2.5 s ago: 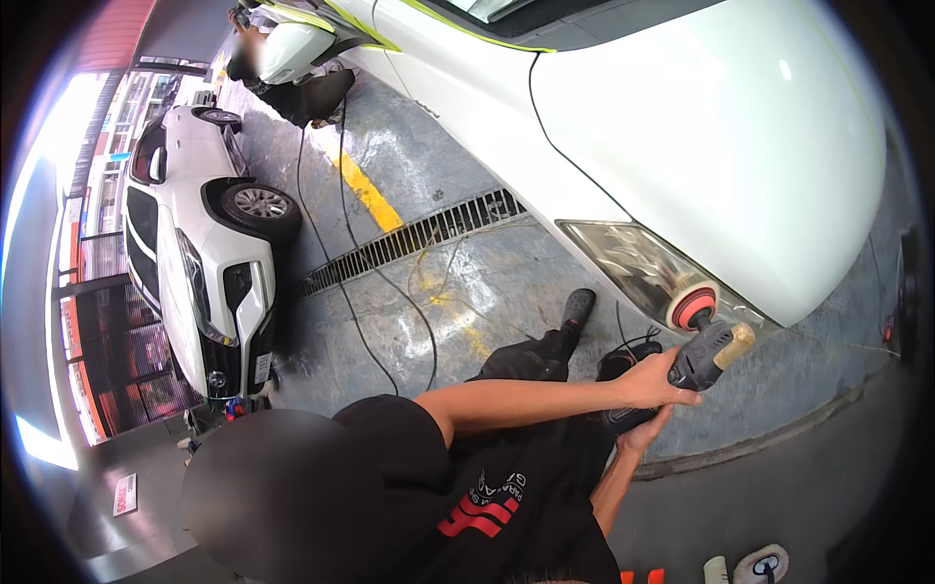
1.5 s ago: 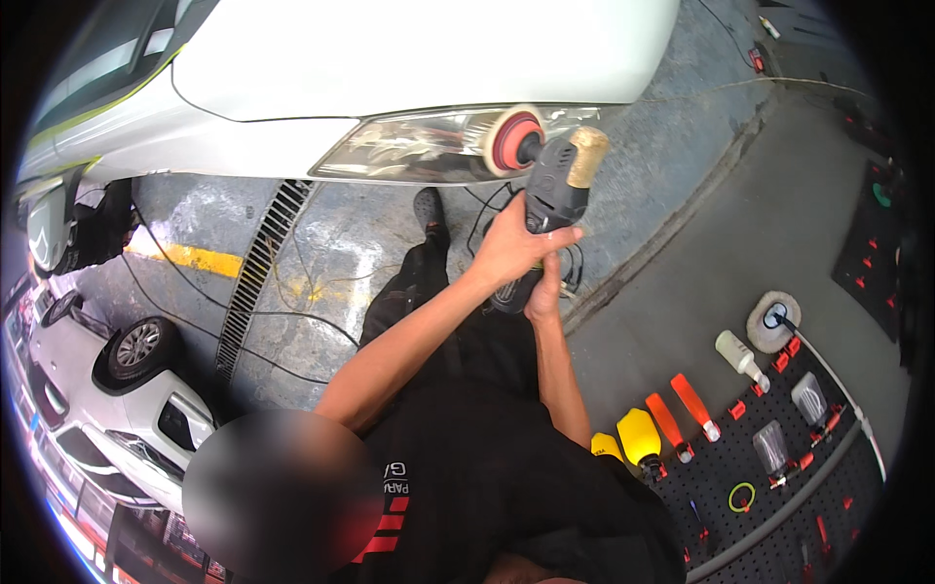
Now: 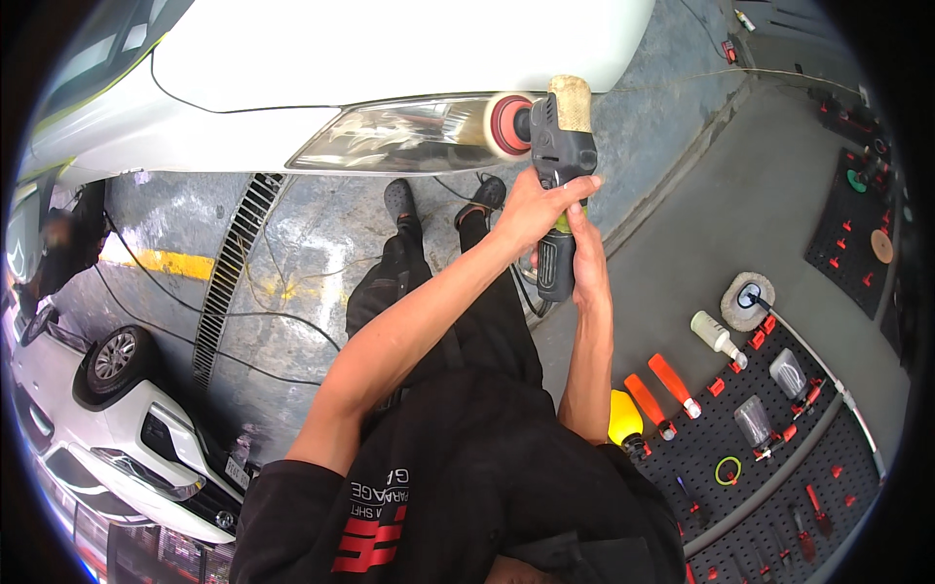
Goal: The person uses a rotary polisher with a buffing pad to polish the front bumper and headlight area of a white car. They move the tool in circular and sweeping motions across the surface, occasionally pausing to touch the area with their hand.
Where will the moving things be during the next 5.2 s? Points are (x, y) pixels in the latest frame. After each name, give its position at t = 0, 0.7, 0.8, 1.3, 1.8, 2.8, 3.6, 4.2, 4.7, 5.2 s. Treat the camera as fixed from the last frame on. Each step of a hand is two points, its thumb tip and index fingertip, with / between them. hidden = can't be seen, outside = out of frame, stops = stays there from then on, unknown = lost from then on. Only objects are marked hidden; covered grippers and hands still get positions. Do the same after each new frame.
black and green rotary polisher with red buffing pad: (561, 166) (467, 181) (447, 183) (532, 176) (446, 184) (556, 168) (560, 162) (557, 158) (546, 166) (443, 184)
left hand: (596, 184)/(578, 187) (495, 193)/(490, 197) (478, 197)/(475, 202) (562, 191)/(546, 196) (483, 192)/(476, 195) (591, 178)/(565, 183) (595, 176)/(559, 186) (591, 169)/(559, 180) (578, 174)/(555, 185) (472, 197)/(470, 201)
right hand: (579, 200)/(541, 222) (478, 225)/(465, 240) (460, 231)/(451, 242) (543, 211)/(507, 236) (454, 232)/(443, 237) (579, 198)/(526, 222) (584, 193)/(528, 218) (578, 191)/(530, 213) (570, 197)/(519, 225) (454, 243)/(441, 237)

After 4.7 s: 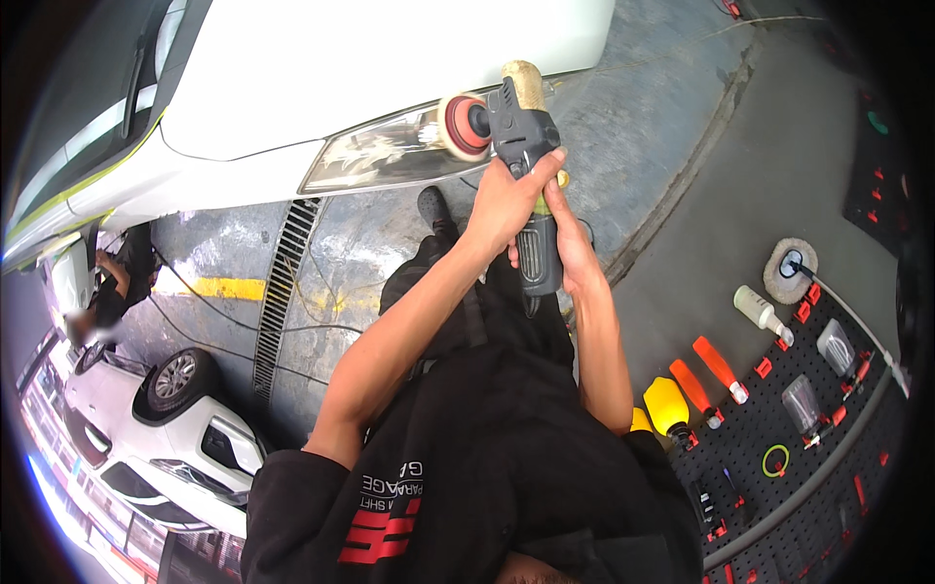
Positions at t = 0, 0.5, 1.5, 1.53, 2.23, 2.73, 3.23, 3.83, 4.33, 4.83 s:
black and green rotary polisher with red buffing pad: (527, 153) (431, 187) (508, 195) (523, 190) (428, 214) (435, 213) (421, 216) (446, 202) (405, 204) (455, 182)
left hand: (557, 155)/(544, 170) (454, 196)/(460, 199) (531, 226)/(511, 196) (535, 224)/(515, 194) (450, 251)/(438, 214) (452, 244)/(443, 208) (439, 242)/(420, 206) (464, 228)/(443, 206) (423, 228)/(428, 202) (408, 323)/(389, 318)
right hand: (556, 179)/(514, 215) (446, 240)/(445, 236) (507, 234)/(488, 221) (513, 232)/(493, 218) (409, 260)/(410, 235) (407, 266)/(413, 233) (396, 263)/(401, 233) (422, 254)/(427, 225) (422, 265)/(423, 215) (428, 255)/(431, 237)

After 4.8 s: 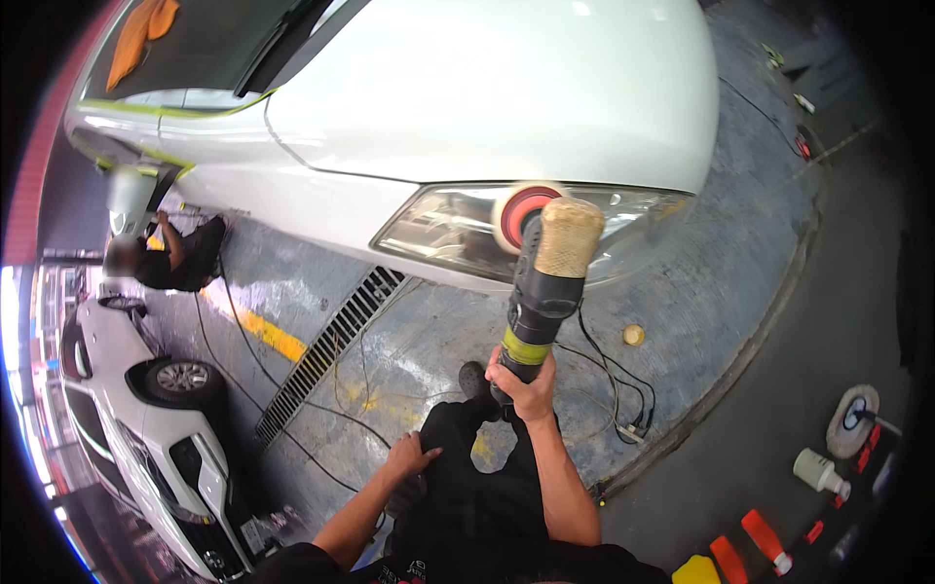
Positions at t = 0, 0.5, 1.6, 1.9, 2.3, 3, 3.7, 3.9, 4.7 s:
black and green rotary polisher with red buffing pad: (544, 292) (516, 316) (416, 304) (486, 308) (464, 304) (467, 310) (421, 301) (386, 290) (423, 308)
left hand: (437, 443)/(418, 431) (450, 408)/(452, 403) (402, 313)/(438, 281) (483, 336)/(495, 302) (460, 333)/(471, 300) (465, 339)/(474, 308) (416, 326)/(423, 301) (388, 314)/(407, 300) (419, 344)/(435, 282)
right hand: (491, 366)/(501, 348) (479, 382)/(481, 366) (432, 349)/(425, 311) (476, 357)/(472, 311) (456, 354)/(451, 306) (451, 352)/(445, 312) (404, 346)/(404, 302) (391, 337)/(389, 287) (417, 360)/(424, 306)

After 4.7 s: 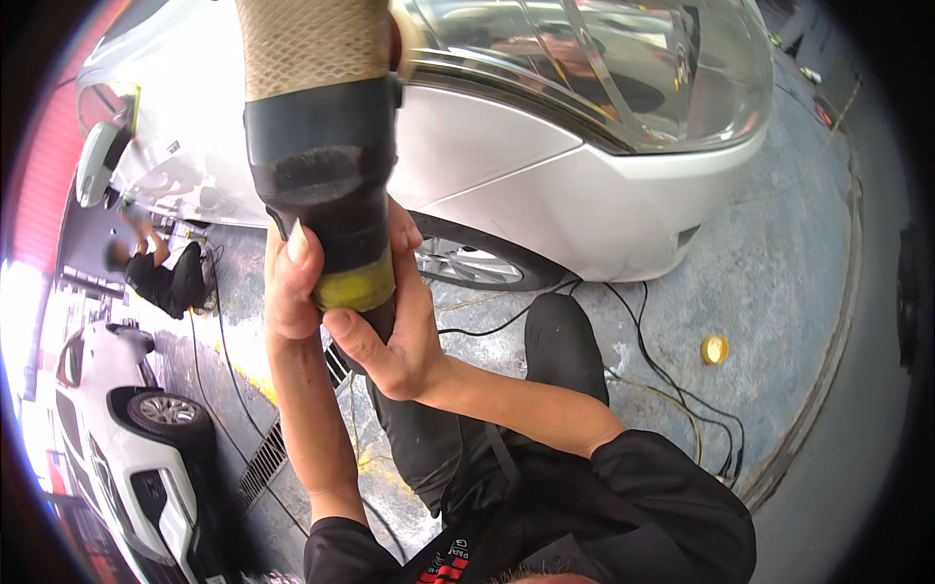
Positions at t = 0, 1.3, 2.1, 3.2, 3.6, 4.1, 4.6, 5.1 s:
black and green rotary polisher with red buffing pad: (333, 182) (489, 152) (466, 156) (255, 371) (247, 377) (251, 378) (273, 388) (277, 382)
left hand: (285, 228)/(373, 153) (482, 222)/(495, 162) (391, 182)/(463, 181) (216, 398)/(230, 347) (222, 408)/(232, 351) (266, 413)/(271, 354) (291, 423)/(301, 364) (290, 416)/(301, 363)
right hand: (319, 320)/(359, 218) (443, 310)/(451, 211) (422, 297)/(428, 215) (689, 332)/(709, 328) (686, 337)/(699, 331) (758, 324)/(758, 294) outside (329, 36)/outside

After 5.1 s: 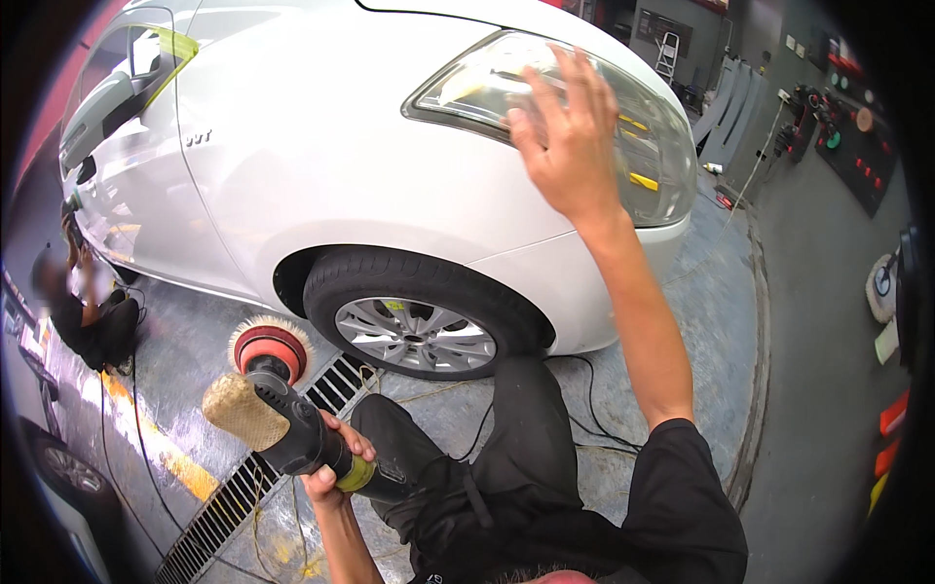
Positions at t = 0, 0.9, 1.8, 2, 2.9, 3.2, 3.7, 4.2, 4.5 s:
black and green rotary polisher with red buffing pad: (304, 435) (343, 423) (375, 427) (386, 425) (651, 184) (636, 178) (488, 158) (587, 205) (443, 160)
left hand: (328, 473)/(329, 419) (370, 470)/(376, 409) (390, 496)/(426, 420) (378, 495)/(428, 424) (631, 177)/(648, 181) (670, 181)/(654, 191) (489, 138)/(516, 147) (615, 216)/(589, 231) (449, 152)/(470, 162)
right hand: (504, 121)/(514, 80) (517, 151)/(543, 104) (436, 354)/(423, 323) (435, 356)/(441, 329) (594, 314)/(590, 269) (615, 274)/(587, 253) (501, 243)/(485, 221) (564, 292)/(526, 262) (448, 263)/(438, 221)

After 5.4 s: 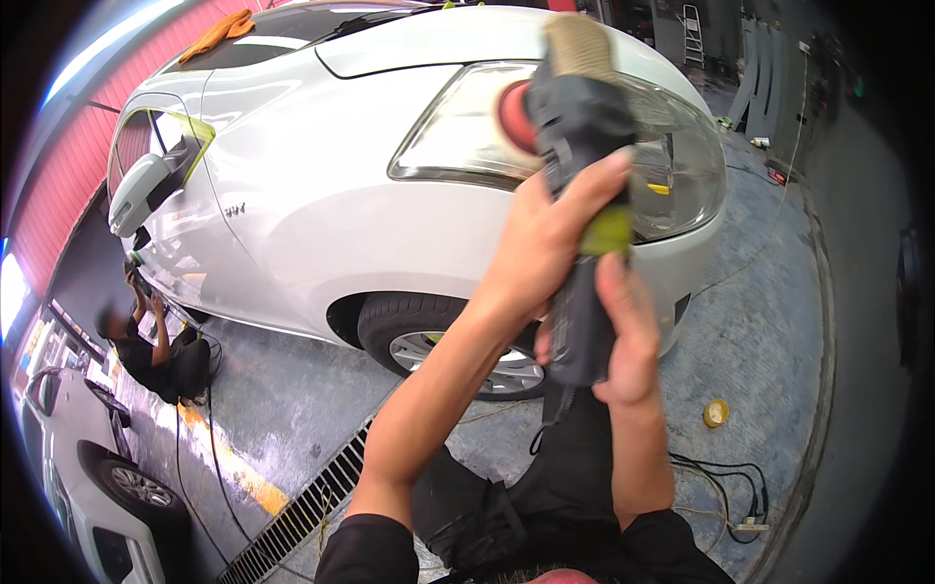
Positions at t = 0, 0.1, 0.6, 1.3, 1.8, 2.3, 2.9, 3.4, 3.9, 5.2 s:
black and green rotary polisher with red buffing pad: (589, 175) (602, 145) (500, 148) (458, 208) (530, 223) (425, 219) (592, 253) (478, 239) (419, 233) (406, 220)
left hand: (603, 155)/(602, 186) (628, 120)/(624, 165) (506, 119)/(542, 152) (457, 206)/(494, 208) (542, 222)/(550, 237) (398, 213)/(459, 214) (628, 258)/(608, 261) (473, 230)/(502, 256) (396, 222)/(451, 232) (405, 229)/(426, 234)
right hand: (605, 255)/(558, 262) (636, 205)/(575, 230) (554, 211)/(519, 243) (492, 305)/(480, 281) (511, 317)/(507, 280) (426, 310)/(435, 272) (588, 331)/(519, 318) (466, 324)/(462, 280) (417, 319)/(424, 270) (498, 185)/(495, 177)

